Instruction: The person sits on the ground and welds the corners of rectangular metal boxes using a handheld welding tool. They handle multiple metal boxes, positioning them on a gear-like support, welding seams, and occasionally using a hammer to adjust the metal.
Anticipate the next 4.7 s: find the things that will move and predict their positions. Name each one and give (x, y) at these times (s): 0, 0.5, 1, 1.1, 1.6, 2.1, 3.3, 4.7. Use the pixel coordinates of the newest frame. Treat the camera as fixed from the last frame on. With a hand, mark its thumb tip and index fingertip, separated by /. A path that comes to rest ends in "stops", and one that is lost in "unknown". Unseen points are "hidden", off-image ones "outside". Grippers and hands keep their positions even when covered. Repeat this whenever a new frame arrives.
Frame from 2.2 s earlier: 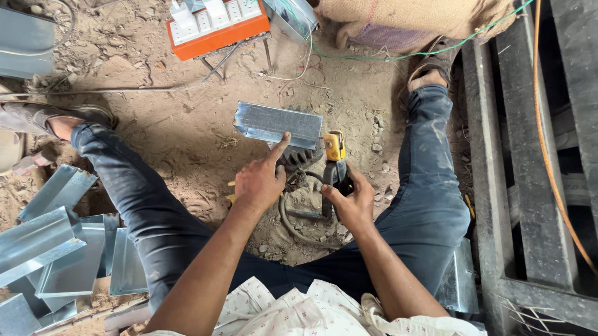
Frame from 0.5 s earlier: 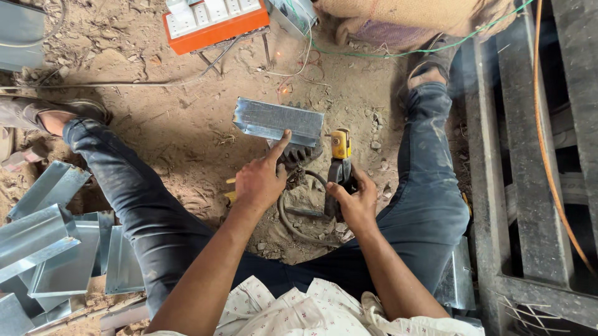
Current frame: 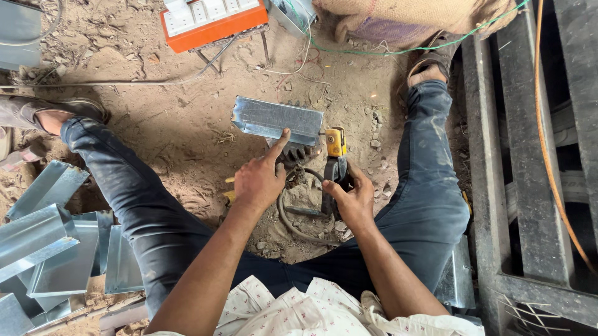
yellow and black welding electrode holder: (335, 165) (336, 165) (335, 165) (335, 165) (341, 163) (348, 161) (336, 156) (340, 158)
right hand: (325, 182)/(341, 157) (323, 184)/(343, 158) (327, 182)/(334, 166) (327, 182)/(336, 163) (329, 184)/(334, 172) (337, 177)/(344, 162) (327, 173)/(336, 152) (331, 170)/(335, 161)

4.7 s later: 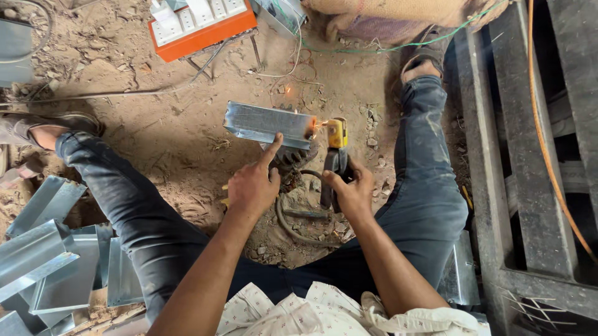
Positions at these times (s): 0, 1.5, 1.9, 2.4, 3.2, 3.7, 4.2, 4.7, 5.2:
rectangular galvanized metal box: (270, 125) (270, 125) (269, 124) (268, 124) (270, 123) (269, 122) (274, 124) (273, 138) (259, 145)
yellow and black welding electrode holder: (335, 159) (340, 153) (336, 149) (333, 150) (343, 150) (345, 152) (348, 157) (344, 163) (346, 165)
left hand: (278, 170)/(280, 130) (278, 172)/(279, 133) (278, 173)/(280, 131) (275, 168)/(277, 136) (278, 172)/(279, 132) (277, 157)/(280, 132) (262, 122)/(259, 123) (253, 134)/(248, 129) (230, 133)/(229, 128)
right hand: (326, 172)/(330, 162) (330, 165)/(340, 148) (328, 162)/(342, 142) (325, 163)/(337, 143) (335, 162)/(351, 143) (345, 155)/(341, 149) (345, 153)/(340, 153) stops

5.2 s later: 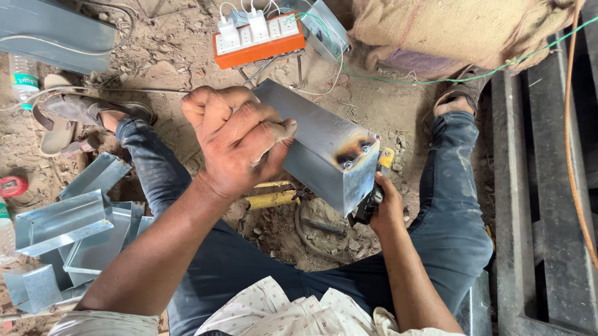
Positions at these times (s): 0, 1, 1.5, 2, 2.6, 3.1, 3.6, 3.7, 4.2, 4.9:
rectangular galvanized metal box: (313, 147) (313, 137) (300, 150) stops
yellow and black welding electrode holder: (377, 184) (385, 178) (371, 184) (352, 189) stops
left hand: (288, 133)/(290, 128) (313, 116)/(306, 116) (271, 202)/(272, 194) (293, 230)/(293, 220) (295, 227)/(296, 220) (295, 232)/(296, 223) (291, 241)/(283, 238) (293, 242)/(282, 241) (300, 239)/(277, 248) (298, 239)/(279, 247)
right hand: (379, 176)/(369, 177) (385, 177)/(377, 179) (362, 179)/(363, 185) (362, 175)/(371, 162) (371, 164)/(380, 155) (362, 171)/(367, 159) (356, 175)/(363, 163) stops

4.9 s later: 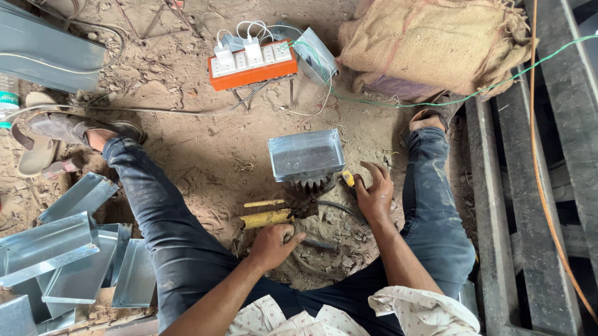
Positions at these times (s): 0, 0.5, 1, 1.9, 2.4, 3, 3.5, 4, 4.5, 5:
left hand: (304, 236)/(286, 244) (301, 231)/(286, 243) (300, 228)/(290, 236) (298, 233)/(302, 223) stops

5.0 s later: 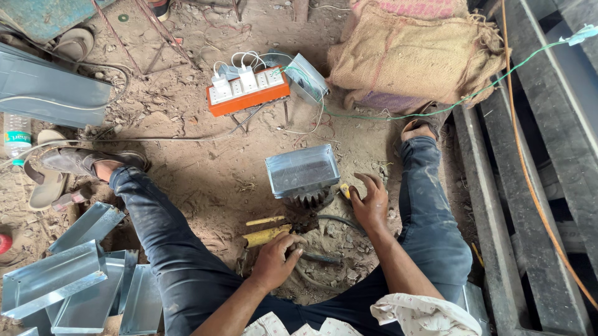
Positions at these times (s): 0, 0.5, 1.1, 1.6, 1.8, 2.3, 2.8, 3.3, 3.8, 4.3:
left hand: (301, 251)/(303, 243) (300, 252)/(303, 242) (300, 249)/(302, 237) (294, 230)/(299, 221) (294, 212)/(301, 202) (297, 201)/(298, 190) (292, 208)/(292, 197) (293, 201)/(293, 189) (296, 199)/(294, 178) (296, 200)/(292, 180)

